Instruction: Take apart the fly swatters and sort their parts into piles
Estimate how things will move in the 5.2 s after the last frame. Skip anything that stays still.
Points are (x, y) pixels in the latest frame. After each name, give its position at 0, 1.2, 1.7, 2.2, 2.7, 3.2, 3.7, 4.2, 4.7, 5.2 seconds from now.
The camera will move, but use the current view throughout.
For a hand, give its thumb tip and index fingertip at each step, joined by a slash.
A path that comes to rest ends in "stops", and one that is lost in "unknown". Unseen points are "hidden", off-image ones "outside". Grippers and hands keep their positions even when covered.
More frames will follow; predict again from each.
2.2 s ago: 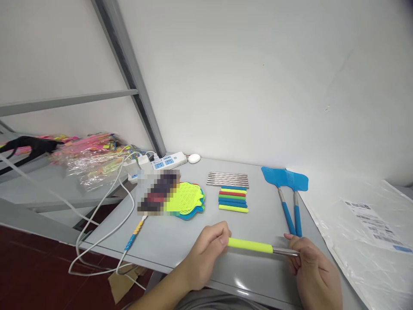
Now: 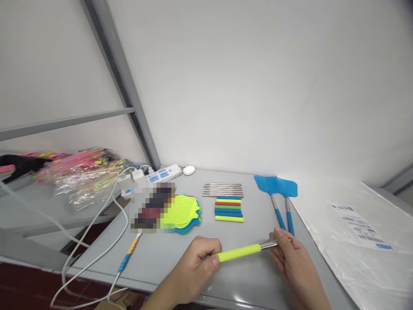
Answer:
yellow-green swatter handle with metal rod: (244, 251) (157, 228) (178, 216) (180, 215) (177, 215) (180, 216) (180, 216) (183, 216) (177, 217) (177, 218)
blue mesh swatter head: hidden hidden hidden hidden hidden (190, 216) (190, 217) (191, 218) (193, 219) (244, 253)
left hand: (219, 251)/(212, 269) (166, 233)/(165, 237) (183, 231)/(178, 216) (183, 229)/(180, 219) (182, 228)/(176, 219) (184, 230)/(179, 215) (183, 229)/(179, 217) (183, 229)/(180, 219) (181, 227)/(177, 218) (177, 228)/(177, 220)
right hand: (271, 228)/(274, 244) (194, 224)/(198, 215) (199, 220)/(201, 219) (197, 221)/(199, 216) (200, 218)/(201, 219) (198, 220)/(200, 216) (200, 220)/(201, 220) (198, 223)/(200, 220) (204, 231)/(202, 233) (257, 278)/(259, 285)

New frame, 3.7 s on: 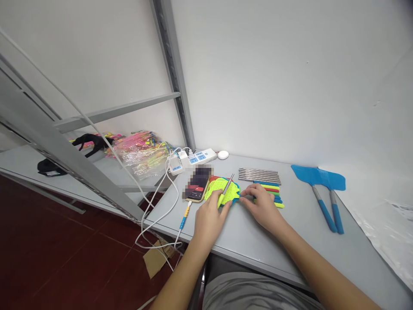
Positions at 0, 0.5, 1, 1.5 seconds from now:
blue mesh swatter head: (232, 194) (233, 194) (236, 195) (293, 228)
right hand: (242, 197)/(241, 197) (240, 199)/(241, 198) (249, 206)/(245, 208) (307, 251)/(313, 255)

